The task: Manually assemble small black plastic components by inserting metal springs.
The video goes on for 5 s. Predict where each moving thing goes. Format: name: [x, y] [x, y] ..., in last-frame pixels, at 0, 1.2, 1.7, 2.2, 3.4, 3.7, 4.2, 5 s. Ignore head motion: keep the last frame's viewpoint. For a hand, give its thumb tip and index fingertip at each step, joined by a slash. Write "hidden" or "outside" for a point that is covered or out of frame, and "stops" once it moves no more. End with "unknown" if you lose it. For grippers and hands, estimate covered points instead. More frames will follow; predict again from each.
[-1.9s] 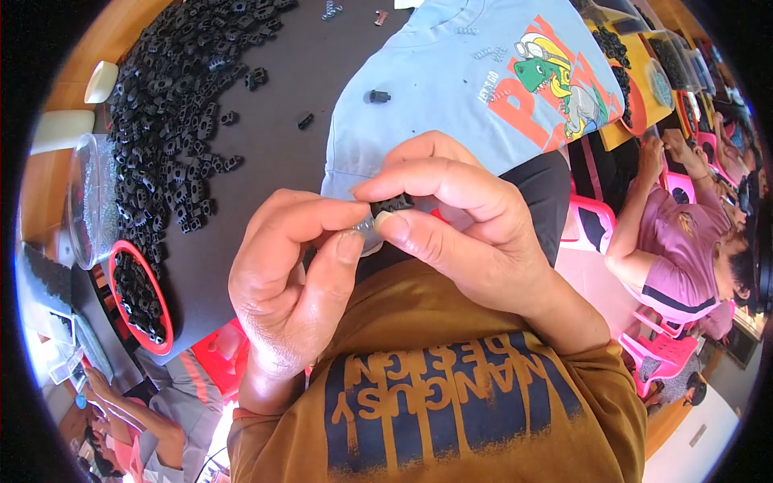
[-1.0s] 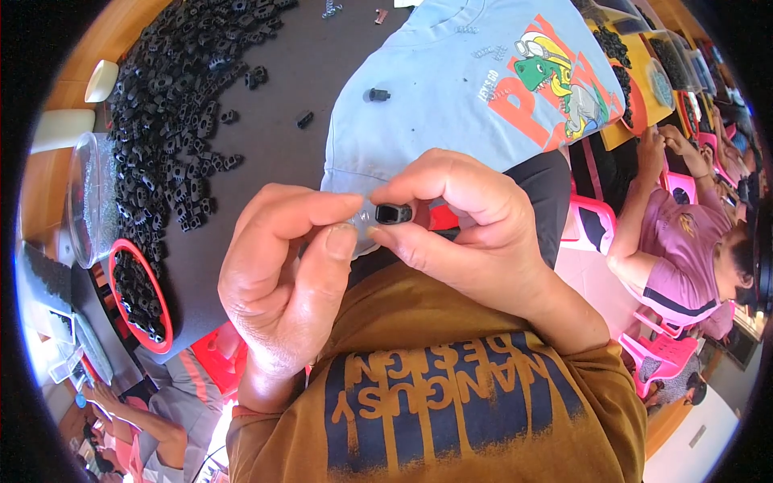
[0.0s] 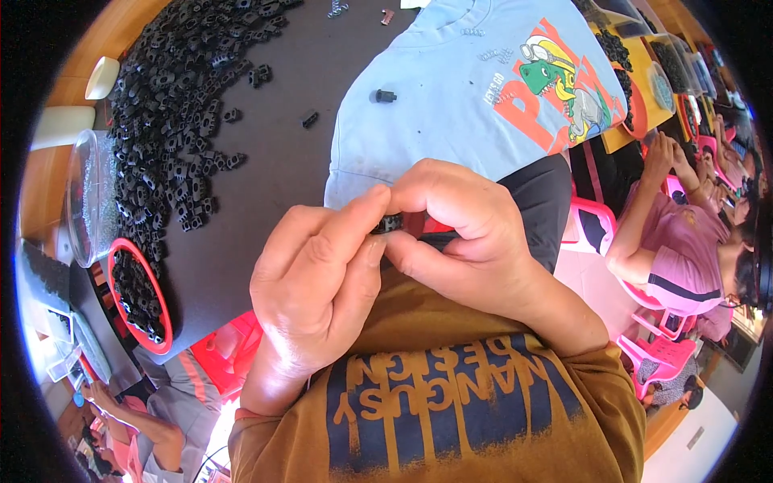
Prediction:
black plastic cord-lock housing: [388, 223] [392, 146] [382, 158] [382, 160] [382, 162] [384, 157] [381, 158] [375, 164]
small black plastic plunger: [310, 118] [357, 142] [363, 153] [363, 153] [367, 155] [365, 152] [361, 152] [359, 159]
left hand: [363, 233]/[381, 190] [332, 156]/[343, 134] [337, 165]/[362, 140] [334, 164]/[358, 140] [329, 158]/[361, 136] [332, 164]/[357, 137] [328, 164]/[352, 138] [325, 176]/[347, 149]
right hand: [386, 242]/[387, 217] [382, 168]/[390, 143] [371, 180]/[380, 152] [369, 183]/[384, 155] [369, 184]/[383, 156] [375, 181]/[384, 151] [373, 179]/[383, 155] [372, 184]/[389, 167]

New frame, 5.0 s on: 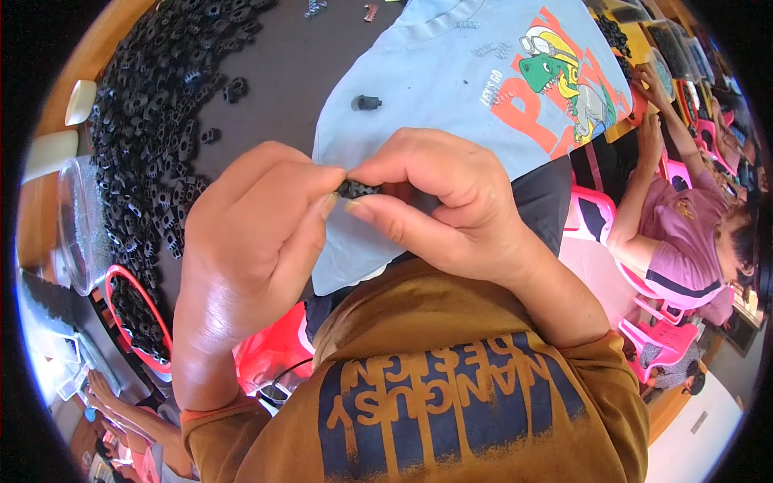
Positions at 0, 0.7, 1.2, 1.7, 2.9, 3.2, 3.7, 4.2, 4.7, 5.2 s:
black plastic cord-lock housing: [364, 190] [362, 183] [364, 177] [360, 172] [361, 177] [360, 177] [394, 235] [459, 314] [481, 354] [491, 357]
small black plastic plunger: [345, 188] [346, 185] [346, 180] [335, 164] [343, 176] [342, 174] [375, 235] [451, 315] [466, 358] [486, 344]
left hand: [311, 205]/[331, 177] [311, 193]/[338, 165] [315, 188]/[341, 163] [314, 180]/[327, 147] [317, 178]/[336, 160] [319, 177]/[332, 162] [346, 236]/[369, 217] [409, 313]/[452, 297] [430, 361]/[465, 348] [452, 357]/[491, 348]
right hand: [361, 213]/[378, 193] [361, 203]/[370, 183] [361, 201]/[371, 181] [358, 196]/[371, 179] [358, 197]/[364, 180] [357, 197]/[369, 181] [394, 257]/[406, 235] [459, 326]/[478, 304] [478, 358]/[488, 345] [483, 363]/[500, 351]

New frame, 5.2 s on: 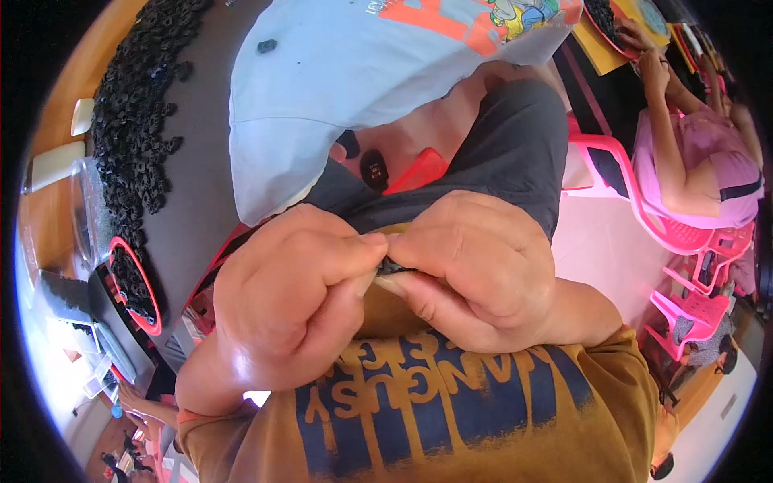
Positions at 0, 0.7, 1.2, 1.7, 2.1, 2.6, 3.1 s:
black plastic cord-lock housing: [390, 266] [424, 219] [406, 217] [389, 189] [382, 209] [389, 222] [394, 218]
small black plastic plunger: [361, 236] [406, 218] hidden hidden hidden hidden [376, 207]
left hand: [339, 264]/[372, 244] [404, 223]/[408, 150] [390, 218]/[378, 166] [387, 194]/[367, 145] [395, 210]/[371, 167] [417, 219]/[363, 167] [405, 216]/[375, 156]
right hand: [391, 280]/[398, 255] [424, 237]/[426, 216] [408, 234]/[404, 221] [406, 194]/[388, 191] [409, 201]/[386, 207] [421, 205]/[394, 218] [417, 186]/[388, 208]

